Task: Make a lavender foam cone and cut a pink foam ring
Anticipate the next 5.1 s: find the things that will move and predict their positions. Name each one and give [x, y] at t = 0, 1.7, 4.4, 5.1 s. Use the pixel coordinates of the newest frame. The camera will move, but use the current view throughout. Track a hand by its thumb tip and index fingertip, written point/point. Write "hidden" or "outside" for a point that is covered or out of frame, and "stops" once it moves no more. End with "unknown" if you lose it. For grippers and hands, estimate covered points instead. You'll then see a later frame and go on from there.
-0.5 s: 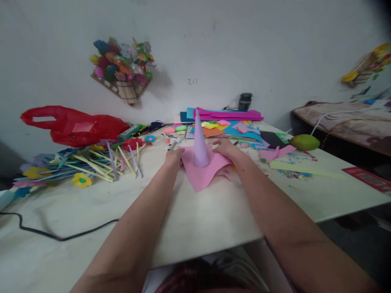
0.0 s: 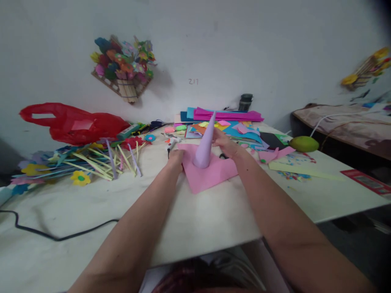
lavender foam cone: [205, 148] [205, 145] [199, 139] [199, 140]
pink foam sheet: [209, 173] [210, 173] [194, 169] [195, 169]
left hand: [186, 151]/[185, 150] [188, 152]/[190, 148] [196, 137]/[195, 132] [199, 132]/[196, 131]
right hand: [213, 144]/[205, 129] [199, 136]/[202, 133] [197, 131]/[198, 127] [197, 131]/[197, 127]

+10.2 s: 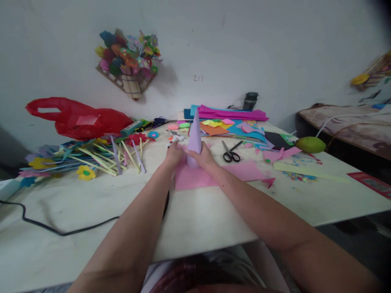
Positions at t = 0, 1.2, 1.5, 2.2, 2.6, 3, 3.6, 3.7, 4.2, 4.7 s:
right hand: [186, 151]/[194, 145] [204, 152]/[196, 140] [207, 150]/[199, 141] [196, 163]/[186, 146] [191, 166]/[188, 150] [191, 166]/[188, 154] [196, 167]/[188, 154] [196, 167]/[189, 155] [197, 168]/[190, 157] [194, 165]/[188, 152]

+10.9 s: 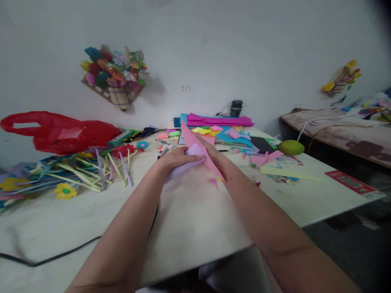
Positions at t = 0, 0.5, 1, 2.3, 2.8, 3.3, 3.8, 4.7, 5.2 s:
lavender foam cone: [185, 163] [177, 162] [177, 163] [180, 166] [177, 155] [170, 128] [176, 119] [206, 140] [202, 133]
pink foam sheet: [203, 151] [192, 140] [184, 135] [189, 143] [196, 145] [200, 143] [197, 145] [197, 146] [202, 151]
left hand: [199, 158]/[193, 153] [193, 144]/[190, 148] [190, 143]/[189, 150] [187, 141]/[193, 156] [174, 139]/[191, 150] [152, 121]/[175, 133] [176, 140]/[184, 147] [186, 145]/[180, 135] [188, 147]/[177, 145]
right hand: [195, 132]/[184, 139] [208, 124]/[188, 131] [201, 151]/[188, 133] [195, 148]/[193, 144] [197, 144]/[197, 138] [197, 141]/[197, 136] [200, 139]/[201, 133] [210, 149]/[212, 144] [213, 151]/[214, 147]

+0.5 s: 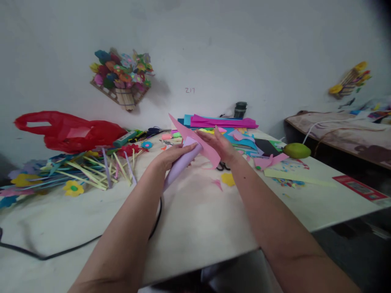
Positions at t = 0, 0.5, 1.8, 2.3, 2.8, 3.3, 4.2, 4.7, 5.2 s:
lavender foam cone: [182, 163] [181, 164] [185, 166] [182, 156] [176, 129] [181, 121] [210, 141] [206, 134] [200, 140]
pink foam sheet: [199, 142] [191, 136] [195, 144] [201, 146] [206, 144] [202, 146] [201, 147] [206, 152] [202, 157]
left hand: [197, 145]/[194, 149] [194, 144]/[193, 151] [191, 142]/[196, 157] [178, 140]/[195, 151] [157, 122]/[179, 134] [180, 141]/[188, 148] [189, 146]/[183, 136] [192, 148]/[180, 146] unknown
right hand: [212, 125]/[192, 132] [205, 152]/[192, 134] [199, 149]/[197, 145] [201, 145]/[201, 139] [201, 142]/[201, 137] [204, 140]/[205, 134] [213, 150]/[216, 146] [216, 152]/[217, 149] [215, 156]/[217, 153]

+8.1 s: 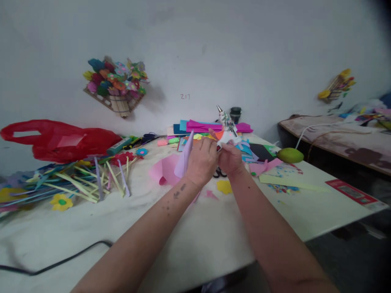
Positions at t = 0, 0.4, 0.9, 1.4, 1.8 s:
white hot glue gun: [226, 130] [227, 138] [217, 156] [211, 158] [208, 159]
left hand: [220, 149]/[217, 147] [193, 149]/[184, 139] [190, 156]/[182, 155] [187, 160]/[180, 153] [188, 161]/[182, 152]

